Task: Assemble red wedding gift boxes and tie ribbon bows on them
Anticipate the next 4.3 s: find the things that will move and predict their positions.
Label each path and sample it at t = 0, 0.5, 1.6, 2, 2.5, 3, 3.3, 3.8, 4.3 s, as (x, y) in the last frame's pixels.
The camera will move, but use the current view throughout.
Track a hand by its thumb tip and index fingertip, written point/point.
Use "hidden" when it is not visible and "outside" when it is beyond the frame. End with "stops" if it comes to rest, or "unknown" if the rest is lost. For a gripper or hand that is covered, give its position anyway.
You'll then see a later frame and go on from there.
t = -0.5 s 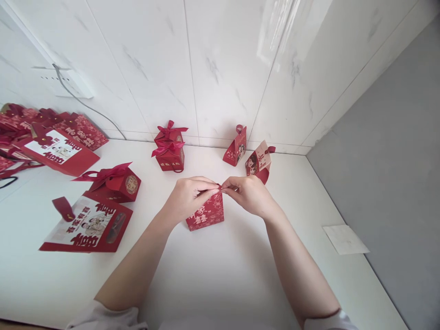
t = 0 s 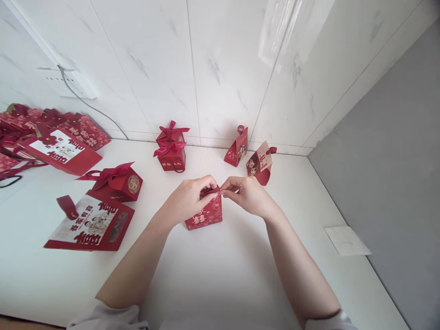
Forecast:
red floral gift box with gold characters: (205, 208) (201, 207) (189, 213) (192, 217) (193, 216) (197, 225) (199, 225) (201, 221) (200, 218)
left hand: (215, 193)/(217, 195) (199, 185)/(200, 173) (194, 200)/(195, 179) (188, 211)/(196, 201) (188, 202)/(195, 202) (200, 225)/(204, 215) (208, 226)/(209, 218) (213, 218)/(213, 215) (213, 214)/(213, 211)
right hand: (224, 192)/(222, 195) (223, 194)/(224, 196) (209, 224)/(194, 224) (215, 205)/(204, 201) (219, 202)/(208, 198) (213, 233)/(218, 226) (212, 234)/(221, 228) (214, 224)/(218, 220) (214, 219)/(218, 214)

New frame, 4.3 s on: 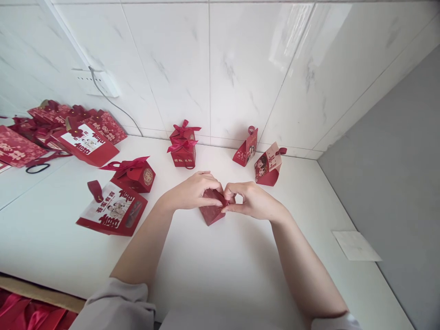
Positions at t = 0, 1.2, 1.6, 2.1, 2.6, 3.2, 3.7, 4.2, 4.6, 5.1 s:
left hand: (225, 204)/(224, 202) (225, 200)/(223, 194) (224, 203)/(223, 197) (224, 193)/(219, 190) (219, 195)/(218, 190) (213, 193)/(209, 196) (213, 193)/(206, 197) (213, 191)/(212, 192) (214, 185)/(217, 188) (214, 193)/(212, 197)
right hand: (225, 209)/(229, 205) (227, 202)/(231, 197) (227, 205)/(232, 203) (230, 193)/(228, 191) (231, 193)/(230, 193) (233, 192)/(233, 191) (231, 193)/(231, 196) (234, 190)/(233, 193) (233, 191)/(232, 194) (227, 196)/(224, 194)

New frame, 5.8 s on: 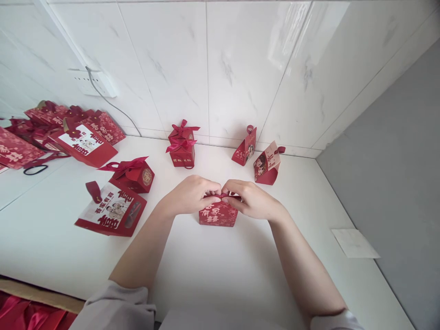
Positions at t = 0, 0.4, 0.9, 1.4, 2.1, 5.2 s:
red floral gift box with gold characters: (219, 211) (218, 211) (219, 210) (216, 206) (200, 181) hidden
left hand: (217, 197)/(214, 203) (214, 201)/(215, 203) (218, 196)/(216, 201) (218, 196)/(219, 198) (168, 163)/(165, 126) unknown
right hand: (230, 198)/(225, 200) (231, 201)/(225, 199) (231, 200)/(225, 199) (235, 206)/(231, 199) (228, 215)/(225, 184) (173, 325)/(163, 329)

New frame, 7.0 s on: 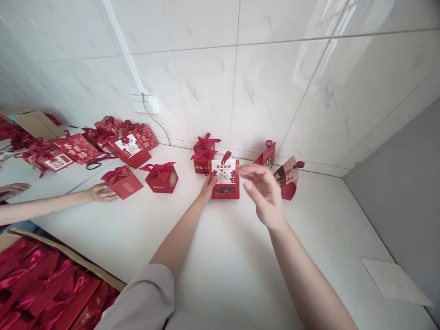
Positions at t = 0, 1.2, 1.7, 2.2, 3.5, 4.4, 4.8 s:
red and white gift box with window and ribbon loop: (224, 180) (228, 178) (232, 179) (233, 180) (229, 176) (233, 181) (226, 171)
right hand: (246, 181)/(244, 170) (241, 184)/(239, 184) (246, 182)/(241, 184) (247, 181)/(241, 182) (243, 182)/(241, 188) (244, 182)/(239, 181) (238, 185)/(239, 178)

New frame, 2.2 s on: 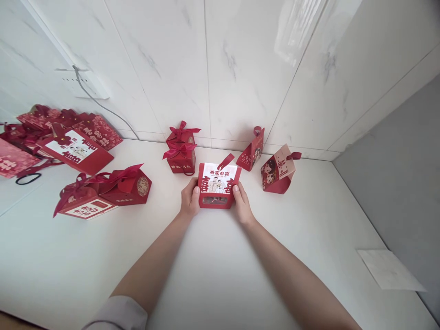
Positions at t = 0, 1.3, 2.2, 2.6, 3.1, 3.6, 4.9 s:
red and white gift box with window and ribbon loop: (217, 185) (212, 180) (217, 186) (207, 174) (212, 175) (210, 177) (212, 182)
left hand: (199, 187)/(205, 178) (193, 177)/(203, 175) (200, 188)/(205, 182) (190, 176)/(196, 174) unknown
right hand: (235, 186)/(227, 186) (230, 187)/(228, 192) (230, 187)/(225, 184) (223, 192)/(224, 181) (227, 195)/(235, 172) (217, 205)/(237, 174) (228, 200)/(219, 184)

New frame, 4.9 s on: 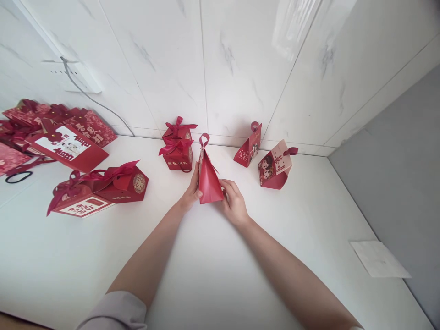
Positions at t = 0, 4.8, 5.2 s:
red and white gift box with window and ribbon loop: (209, 178) (218, 202) (220, 213)
right hand: (225, 196)/(216, 180) (342, 214)/(331, 180) (238, 197)/(223, 180)

